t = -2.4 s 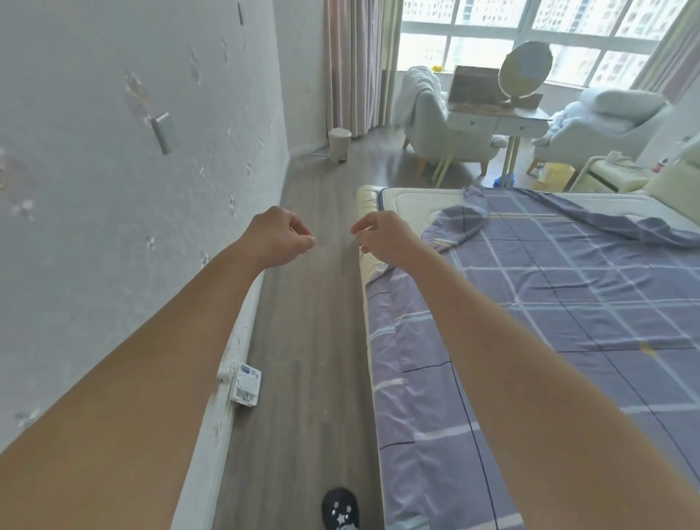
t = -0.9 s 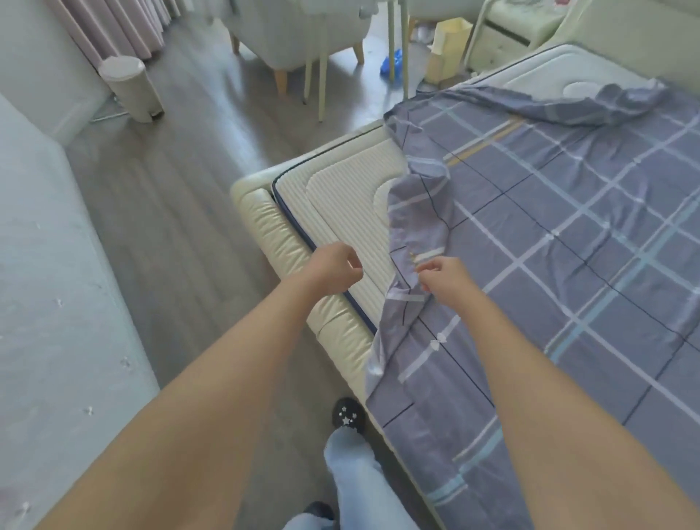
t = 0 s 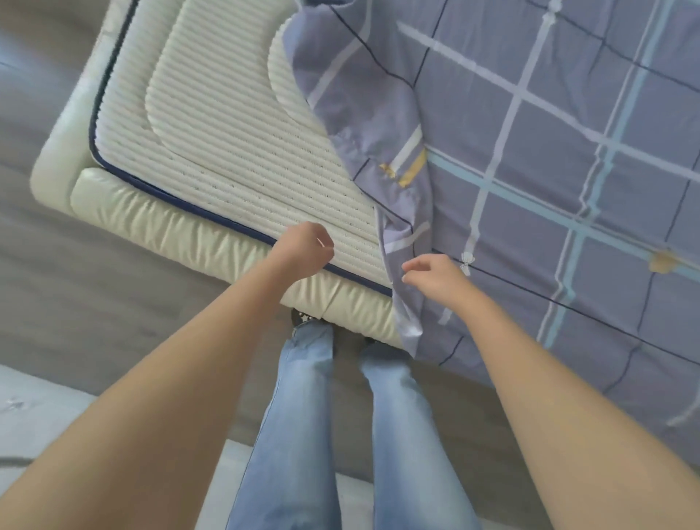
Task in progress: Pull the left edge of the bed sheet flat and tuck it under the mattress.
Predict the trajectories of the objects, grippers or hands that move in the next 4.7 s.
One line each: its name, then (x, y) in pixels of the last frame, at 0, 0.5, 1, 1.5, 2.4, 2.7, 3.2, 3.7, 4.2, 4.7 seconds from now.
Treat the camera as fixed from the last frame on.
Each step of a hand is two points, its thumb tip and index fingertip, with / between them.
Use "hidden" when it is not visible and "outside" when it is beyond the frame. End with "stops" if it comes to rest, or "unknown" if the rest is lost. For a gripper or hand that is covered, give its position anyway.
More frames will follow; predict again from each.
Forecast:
purple plaid bed sheet: (547, 180) (547, 180) (483, 260) (437, 241) (322, 186) (335, 195) (310, 178) (266, 157) (206, 148) (220, 149)
left hand: (326, 247)/(331, 246) (356, 266)/(361, 267) (391, 262)/(384, 270) (303, 234)/(296, 229) (205, 208)/(227, 231) (213, 190)/(222, 191) (95, 150)/(98, 157) (63, 168)/(62, 161) (37, 179)/(44, 178) (49, 154)/(59, 150)
right hand: (405, 275)/(397, 269) (391, 280)/(385, 270) (373, 289)/(376, 273) (334, 316)/(328, 306) (221, 241)/(219, 242) (218, 247)/(209, 245) (228, 253)/(228, 253) (210, 232)/(214, 230) (69, 183)/(68, 193) (73, 190)/(56, 188)

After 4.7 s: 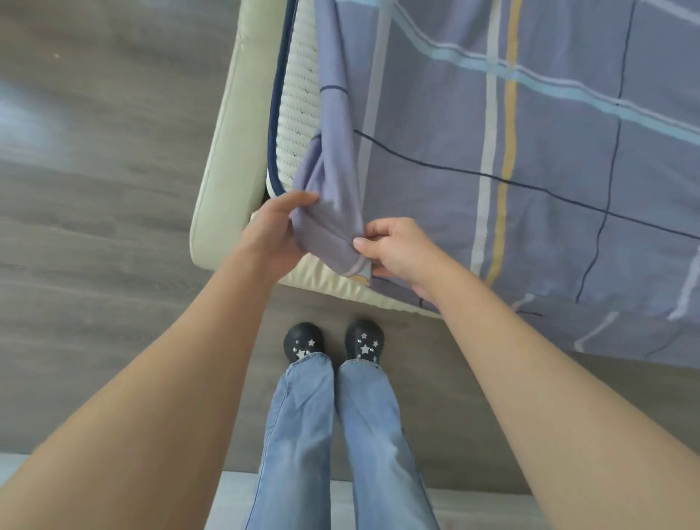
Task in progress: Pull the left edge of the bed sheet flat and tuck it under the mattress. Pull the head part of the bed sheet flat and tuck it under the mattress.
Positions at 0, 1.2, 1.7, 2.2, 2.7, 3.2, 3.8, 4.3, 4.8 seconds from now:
purple plaid bed sheet: (520, 153) (430, 143) (366, 158) (366, 158) (347, 195) (349, 171) outside stops
left hand: (320, 200)/(339, 192) (146, 282)/(134, 287) (139, 275)/(136, 271) (207, 205)/(192, 201) (250, 225)/(245, 212) (204, 231)/(202, 232) (270, 185)/(271, 166) outside unknown
right hand: (351, 243)/(348, 245) (343, 275)/(332, 282) (278, 268)/(260, 269) (288, 236)/(280, 243) (315, 247)/(334, 247) (293, 259)/(303, 266) (318, 175)/(308, 184) outside unknown

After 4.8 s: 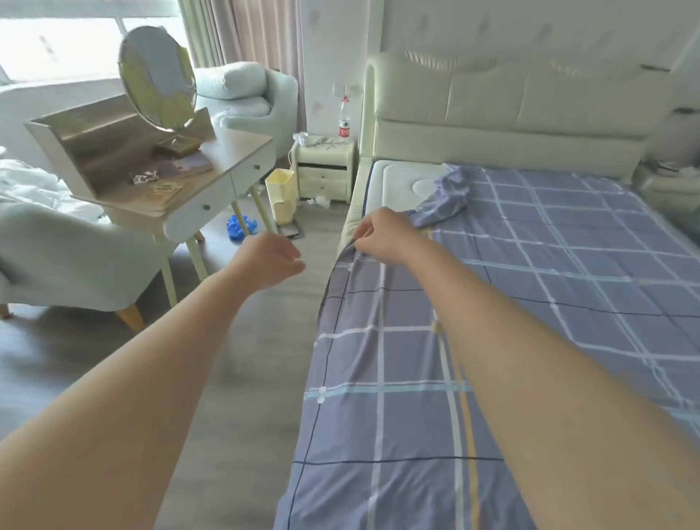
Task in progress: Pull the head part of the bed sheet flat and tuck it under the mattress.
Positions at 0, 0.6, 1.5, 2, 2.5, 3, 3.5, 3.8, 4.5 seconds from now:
purple plaid bed sheet: (509, 290) (509, 290) (509, 290) (509, 290) (509, 290) (509, 290) (509, 290) (509, 290) (396, 226)
left hand: (300, 258)/(296, 262) (195, 165)/(204, 162) (267, 128)/(271, 128) (309, 114)/(312, 116) (346, 110)/(350, 112) (375, 129)/(379, 131) (380, 159)/(383, 164) (381, 170)/(386, 176) (375, 212)/(381, 219)
right hand: (365, 240)/(351, 243) (256, 182)/(255, 182) (311, 135)/(310, 136) (345, 124)/(343, 125) (363, 128)/(365, 133) (389, 144)/(390, 150) (389, 173)/(390, 180) (384, 187)/(386, 193) (370, 213)/(367, 215)

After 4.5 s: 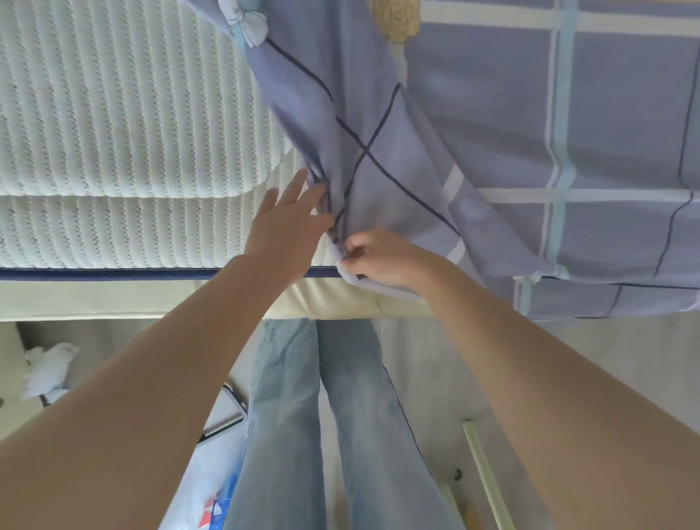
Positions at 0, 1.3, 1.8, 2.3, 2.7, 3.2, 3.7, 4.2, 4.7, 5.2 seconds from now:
purple plaid bed sheet: (503, 142) (243, 74) (221, 20) (226, 17) (108, 0) (63, 88) outside outside outside outside
left hand: (302, 233)/(334, 205) (55, 199)/(70, 171) outside/(30, 131) (38, 99)/(66, 99) outside outside outside outside outside outside
right hand: (344, 260)/(356, 270) (97, 181)/(70, 155) (182, 56)/(177, 65) (110, 88)/(127, 107) outside outside outside outside outside outside

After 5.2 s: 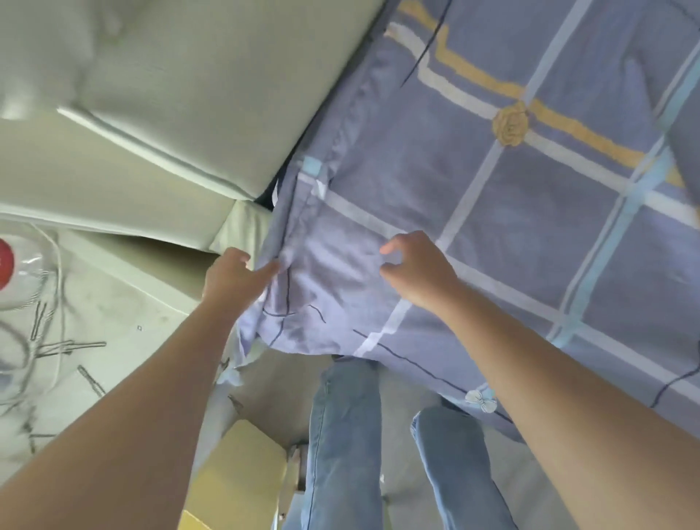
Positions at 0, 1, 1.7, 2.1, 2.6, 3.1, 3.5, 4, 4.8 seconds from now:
purple plaid bed sheet: (503, 208) (467, 208) (468, 195) (474, 189) (516, 167) (550, 121) (553, 97) (582, 58) (573, 52)
left hand: (282, 256)/(252, 267) (282, 234)/(251, 197) (301, 209)/(294, 179) (300, 170)/(285, 144) (304, 194)/(284, 191) (371, 86)/(350, 67) (366, 62)/(340, 66) (450, 8)/outside outside
right hand: (388, 260)/(382, 244) (362, 259)/(346, 222) (351, 247)/(336, 222) (384, 204)/(377, 163) (410, 192)/(403, 156) (442, 119)/(443, 82) (463, 123)/(462, 84) (471, 67)/(465, 54) (478, 61)/(470, 44)

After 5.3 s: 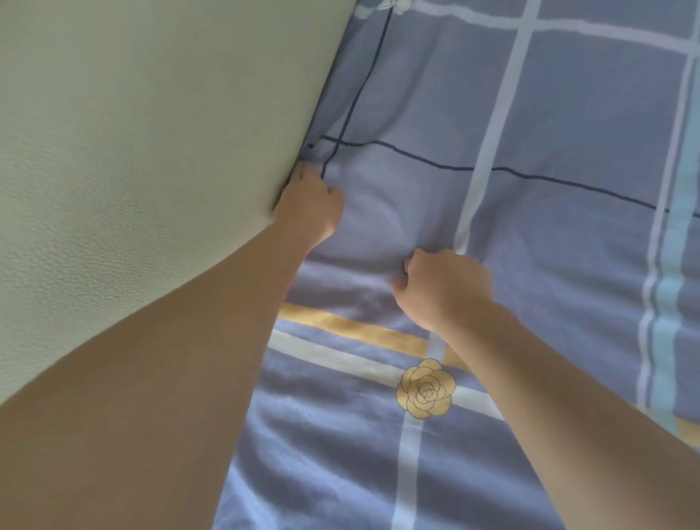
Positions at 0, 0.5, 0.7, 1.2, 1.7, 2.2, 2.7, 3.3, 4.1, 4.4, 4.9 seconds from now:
purple plaid bed sheet: (492, 240) (492, 232) (491, 236) (500, 238) (494, 251) (499, 311) (438, 514) outside outside outside outside
left hand: (325, 186)/(304, 176) (330, 178)/(299, 157) (330, 192)/(319, 159) (325, 163)/(292, 154) (297, 250)/(268, 217) (281, 306)/(256, 267) (180, 519)/(156, 481) outside outside outside outside
right hand: (405, 268)/(416, 273) (387, 281)/(398, 272) (392, 277)/(403, 250) (397, 275)/(401, 246) (406, 275)/(403, 249) (431, 351)/(424, 291) outside outside outside outside outside

